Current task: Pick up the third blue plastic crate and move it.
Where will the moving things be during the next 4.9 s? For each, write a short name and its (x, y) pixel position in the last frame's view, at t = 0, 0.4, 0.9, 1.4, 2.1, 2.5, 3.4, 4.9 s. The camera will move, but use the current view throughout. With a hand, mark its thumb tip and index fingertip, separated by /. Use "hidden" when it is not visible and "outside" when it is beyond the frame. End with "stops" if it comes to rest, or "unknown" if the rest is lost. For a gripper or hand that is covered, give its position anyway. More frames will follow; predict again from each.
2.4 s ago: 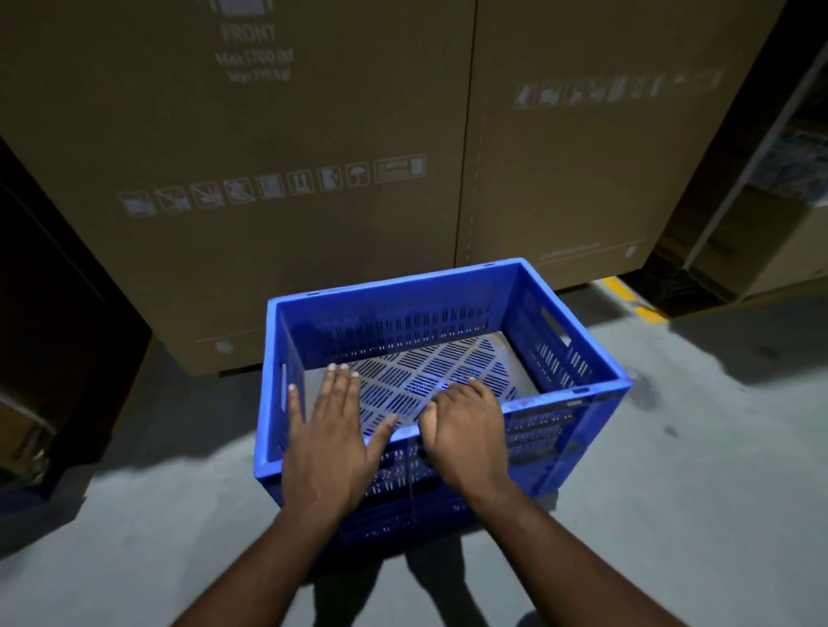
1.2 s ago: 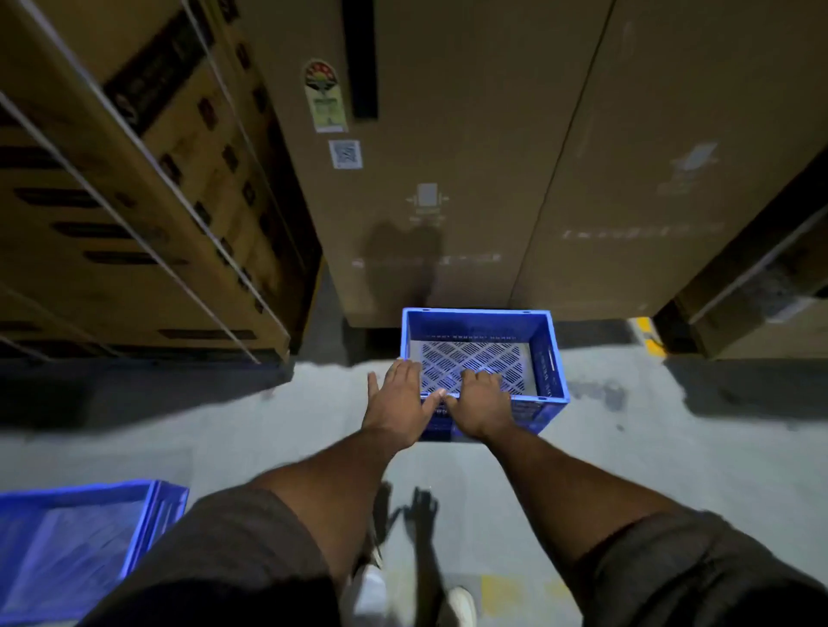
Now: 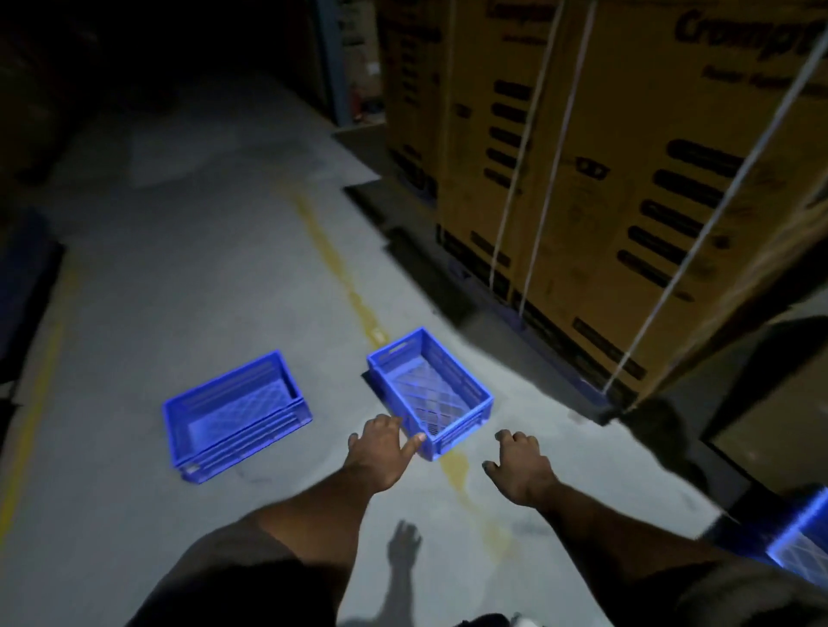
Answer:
left hand: (419, 434)/(399, 418) (313, 411)/(292, 405) (223, 421)/(204, 430) (138, 397)/(136, 425) (69, 363)/(52, 367) (98, 309)/(96, 316) (146, 295)/(154, 296) (271, 375)/(283, 373)
right hand: (484, 458)/(500, 434) (380, 413)/(389, 392) (297, 384)/(300, 369) (220, 367)/(233, 353) (146, 344)/(166, 335) (160, 320)/(185, 315) (133, 325)/(146, 339) (180, 416)/(166, 428)

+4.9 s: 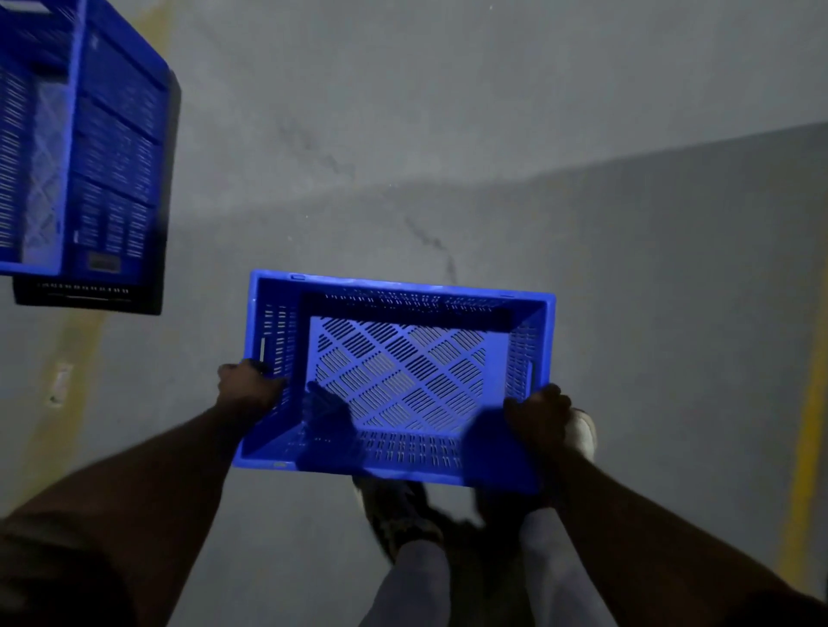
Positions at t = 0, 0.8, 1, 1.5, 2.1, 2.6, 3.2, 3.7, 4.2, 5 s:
blue perforated plastic crate: (396, 378) (589, 162) hidden hidden hidden hidden hidden outside outside outside

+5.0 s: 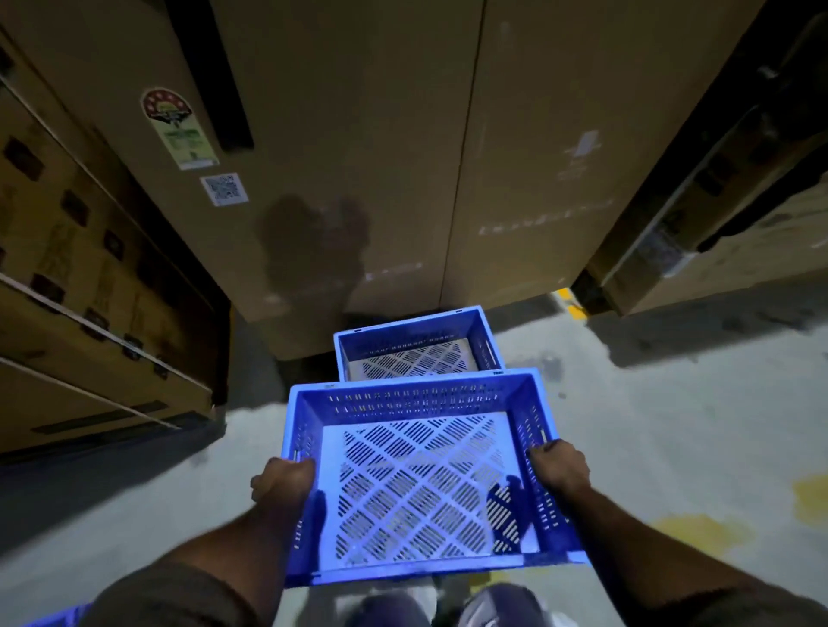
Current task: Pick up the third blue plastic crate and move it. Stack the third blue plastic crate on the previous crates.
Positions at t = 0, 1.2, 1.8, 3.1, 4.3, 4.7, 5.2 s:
blue perforated plastic crate: (424, 478) (393, 377) (386, 360) (387, 354) (430, 343) stops
left hand: (310, 463)/(293, 476) (382, 438)/(378, 442) (378, 410)/(383, 400) (380, 394)/(380, 391) (435, 400)/(416, 379) (431, 407)/(411, 370) (442, 415)/(419, 372)
right hand: (531, 449)/(540, 461) (425, 424)/(439, 421) (429, 392)/(424, 390) (413, 397)/(419, 387) (459, 377)/(460, 361) (458, 388)/(462, 364) (462, 385)/(467, 357)

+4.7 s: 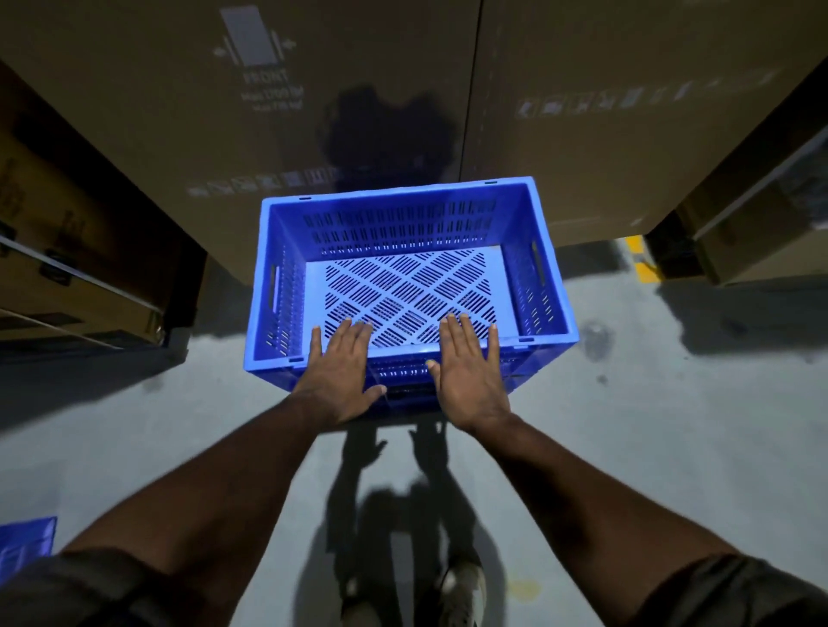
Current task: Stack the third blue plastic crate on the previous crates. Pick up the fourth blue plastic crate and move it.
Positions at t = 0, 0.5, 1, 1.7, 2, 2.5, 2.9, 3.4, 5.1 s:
blue perforated plastic crate: (26, 543) (26, 543) (26, 543) (26, 543) (26, 543) (26, 543) (26, 543) (26, 543) outside
left hand: (386, 381)/(365, 320) (393, 400)/(371, 325) (317, 387)/(237, 239) unknown
right hand: (432, 359)/(447, 322) (434, 356)/(455, 312) (391, 349)/(453, 271) unknown

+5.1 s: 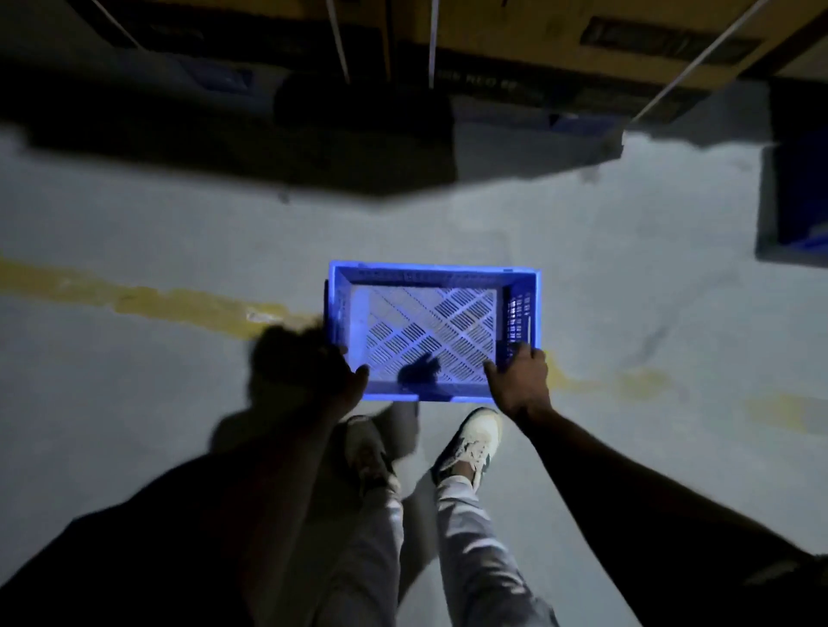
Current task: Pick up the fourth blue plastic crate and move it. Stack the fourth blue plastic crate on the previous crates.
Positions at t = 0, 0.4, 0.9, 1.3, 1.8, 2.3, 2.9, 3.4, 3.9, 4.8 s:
blue perforated plastic crate: (433, 331) (428, 333) (445, 318) (507, 260) (651, 330) outside outside outside outside outside
right hand: (487, 365)/(514, 352) (507, 348)/(538, 345) (552, 341)/(590, 341) outside outside unknown

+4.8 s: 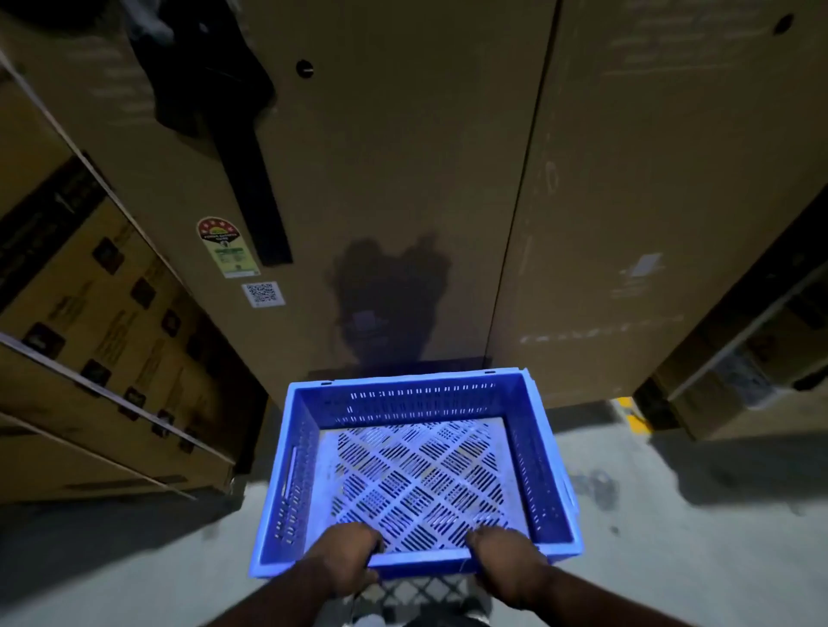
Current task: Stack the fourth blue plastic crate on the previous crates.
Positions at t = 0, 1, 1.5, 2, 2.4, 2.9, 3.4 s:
blue perforated plastic crate: (414, 472) (421, 436) (409, 433) (407, 441) (421, 441) (479, 434) (473, 427)
left hand: (376, 571)/(374, 547) (365, 502)/(375, 493) (372, 511)/(379, 482) (435, 566)/(428, 498) (440, 540)/(432, 490) (501, 533)/(494, 478) (447, 553)/(424, 478)
right hand: (481, 566)/(479, 546) (499, 513)/(491, 513) (511, 499)/(501, 463) (489, 520)/(484, 478) (493, 522)/(489, 476) (556, 524)/(549, 468) (552, 542)/(547, 469)

